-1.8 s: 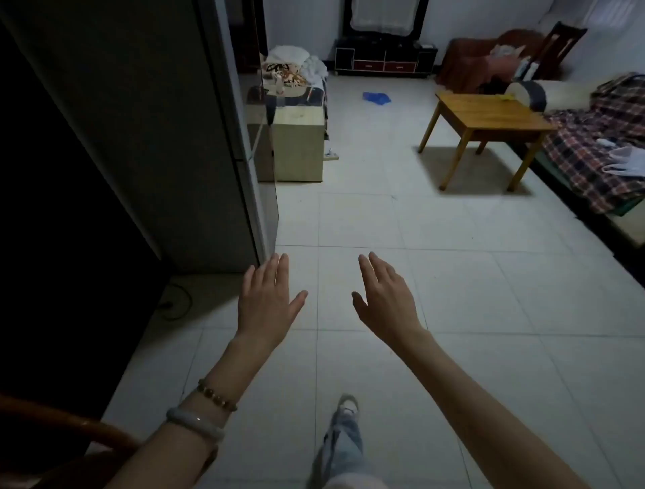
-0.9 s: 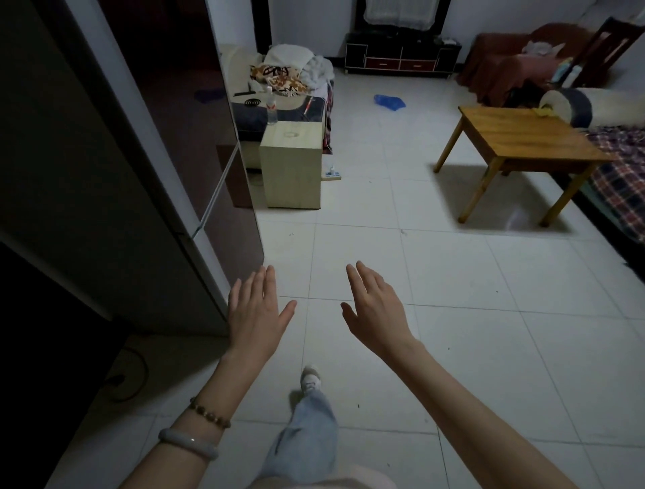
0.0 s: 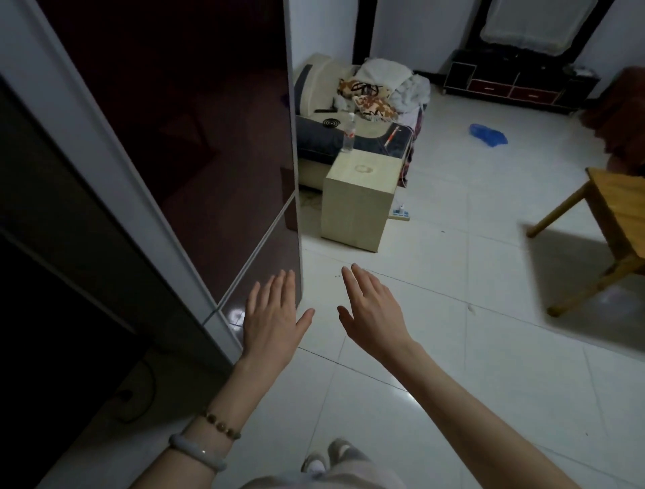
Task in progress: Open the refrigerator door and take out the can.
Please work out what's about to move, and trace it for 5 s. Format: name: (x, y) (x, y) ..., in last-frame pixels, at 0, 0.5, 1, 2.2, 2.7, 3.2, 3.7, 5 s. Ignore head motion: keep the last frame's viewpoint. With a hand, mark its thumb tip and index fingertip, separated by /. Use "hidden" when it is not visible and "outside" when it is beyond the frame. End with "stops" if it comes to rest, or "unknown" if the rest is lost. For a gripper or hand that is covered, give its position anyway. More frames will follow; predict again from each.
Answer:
dark red upper refrigerator door: (192, 131) (192, 131) (192, 131) (218, 41) (265, 51) (354, 61) (396, 48) (419, 12)
left hand: (314, 303)/(288, 265) (244, 289)/(200, 269) (145, 210)/(58, 185) (140, 116)/(121, 106) (237, 179)/(215, 123) (363, 194)/(357, 131) (455, 182)/(460, 127) (474, 97)/(470, 55)
right hand: (340, 309)/(347, 268) (281, 289)/(270, 243) (205, 212)/(177, 179) (181, 204)/(169, 124) (262, 211)/(285, 120) (386, 193)/(438, 123) (485, 152)/(521, 108) (508, 100)/(509, 58)

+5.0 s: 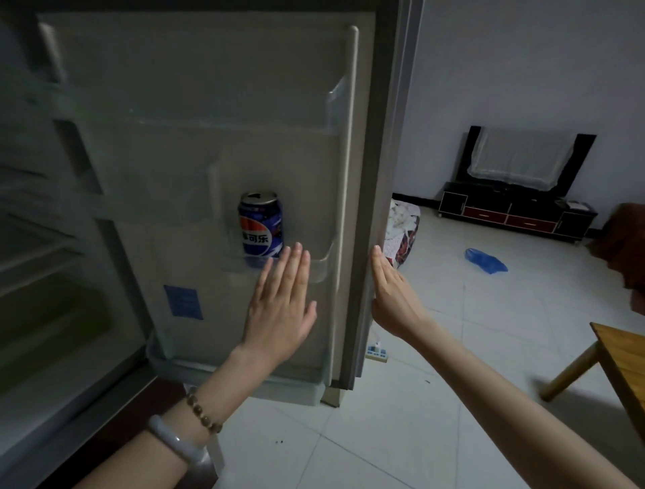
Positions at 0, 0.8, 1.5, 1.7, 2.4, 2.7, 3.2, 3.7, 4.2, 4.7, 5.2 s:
dark red upper refrigerator door: (232, 202) (235, 181) (225, 177) stops
blue Pepsi can: (261, 229) (261, 229) (261, 229) (261, 229) (291, 189) (292, 188) (296, 175) (286, 222) (289, 248) (363, 258) (393, 253)
left hand: (313, 300)/(299, 251) (325, 246)/(320, 211) (324, 232)/(318, 200) (323, 232)/(319, 201) (301, 188)/(277, 180) (307, 188)/(280, 182) (315, 176)/(290, 165) (302, 227)/(279, 204) (315, 249)/(279, 234) (384, 258)/(360, 244) (409, 254)/(396, 235)
right hand: (387, 292)/(378, 244) (359, 243)/(350, 209) (350, 228)/(340, 202) (353, 225)/(340, 204) (314, 187)/(294, 181) (316, 186)/(297, 184) (327, 179)/(304, 163) (317, 238)/(295, 222) (320, 264)/(297, 245) (382, 262)/(357, 259) (402, 257)/(381, 253)

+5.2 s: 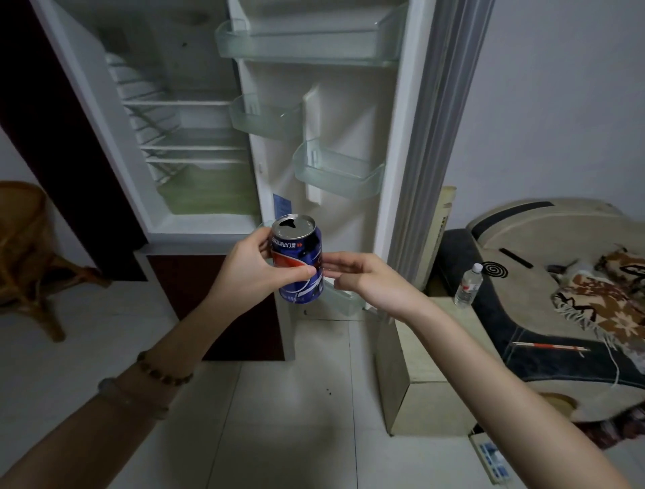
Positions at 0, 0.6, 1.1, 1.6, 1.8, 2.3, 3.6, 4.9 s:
dark red upper refrigerator door: (338, 141) (343, 144) (341, 145) (328, 156) (311, 167) (227, 179) (97, 116) (97, 96)
blue Pepsi can: (297, 258) (289, 254) (275, 255) (264, 263) (247, 273) (158, 302) outside (34, 165)
left hand: (310, 275)/(296, 236) (306, 268)/(288, 228) (289, 271)/(272, 232) (279, 280)/(262, 242) (264, 291)/(243, 253) (177, 315)/(147, 277) outside (29, 169)/(34, 154)
right hand: (339, 285)/(316, 258) (416, 223)/(443, 191) (403, 222)/(441, 190) (374, 261)/(403, 210) (350, 271)/(365, 224) (266, 286)/(240, 248) (31, 222)/(22, 203) (85, 165)/(76, 149)

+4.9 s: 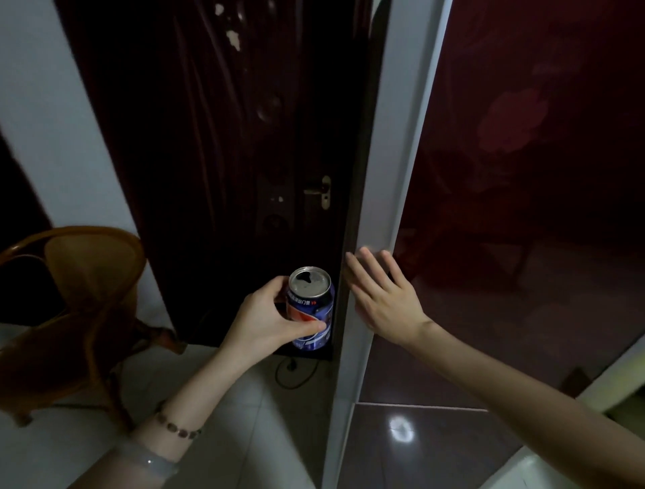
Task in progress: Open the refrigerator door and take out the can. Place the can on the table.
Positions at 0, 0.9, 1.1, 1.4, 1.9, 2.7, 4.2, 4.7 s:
dark red upper refrigerator door: (509, 202) (471, 236) (471, 236) (471, 236) (471, 236) hidden hidden hidden
blue Pepsi can: (309, 308) (350, 327) (395, 380) outside hidden hidden hidden hidden
left hand: (325, 329)/(308, 285) (342, 353)/(359, 307) (379, 414)/(406, 358) outside unknown
right hand: (360, 292)/(350, 263) (381, 386)/(367, 353) (407, 440)/(391, 406) outside unknown

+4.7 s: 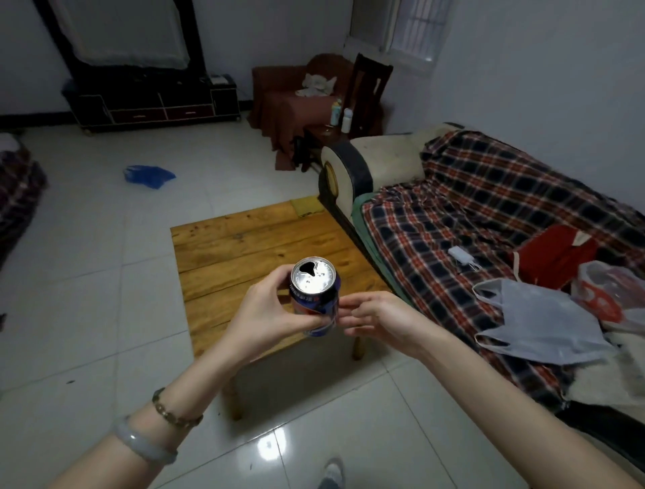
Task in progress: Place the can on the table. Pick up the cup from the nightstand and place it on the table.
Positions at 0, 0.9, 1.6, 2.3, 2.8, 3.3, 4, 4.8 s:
blue Pepsi can: (314, 294) (288, 207) (283, 252) (285, 262) (286, 262) (286, 262) hidden hidden
left hand: (331, 321)/(314, 266) (300, 211)/(285, 192) (293, 251)/(278, 239) (295, 261)/(280, 251) (283, 247)/(263, 235) (247, 242)/(215, 226) (66, 464)/outside unknown
right hand: (352, 316)/(332, 306) (305, 211)/(296, 205) (297, 251)/(291, 252) (298, 263)/(292, 257) (301, 232)/(292, 226) (253, 207)/(232, 194) (59, 394)/outside outside

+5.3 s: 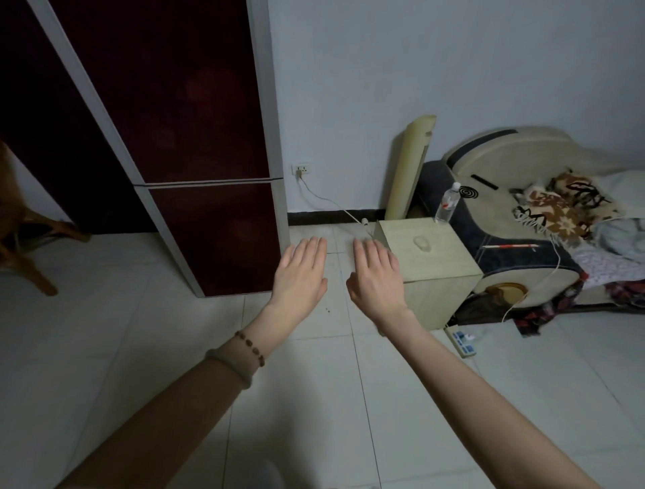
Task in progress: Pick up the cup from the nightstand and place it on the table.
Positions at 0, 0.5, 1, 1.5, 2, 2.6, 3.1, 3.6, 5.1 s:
clear plastic cup: (422, 243) (422, 243) (422, 243) (422, 243) (422, 243) (422, 243) (430, 237) (461, 190) (442, 384)
left hand: (320, 289)/(316, 245) (323, 205)/(326, 175) (348, 178)/(356, 154) (391, 180)/(403, 162) (411, 197)/(427, 186) (411, 236)/(425, 228) (426, 234)/(431, 230) (453, 187)/(463, 182) (413, 351)/(455, 375)
right hand: (358, 284)/(362, 247) (354, 207)/(364, 182) (372, 187)/(386, 168) (424, 185)/(438, 176) (447, 211)/(462, 206) (428, 251)/(440, 249) (431, 236)/(439, 238) (457, 187)/(467, 191) (396, 385)/(425, 401)

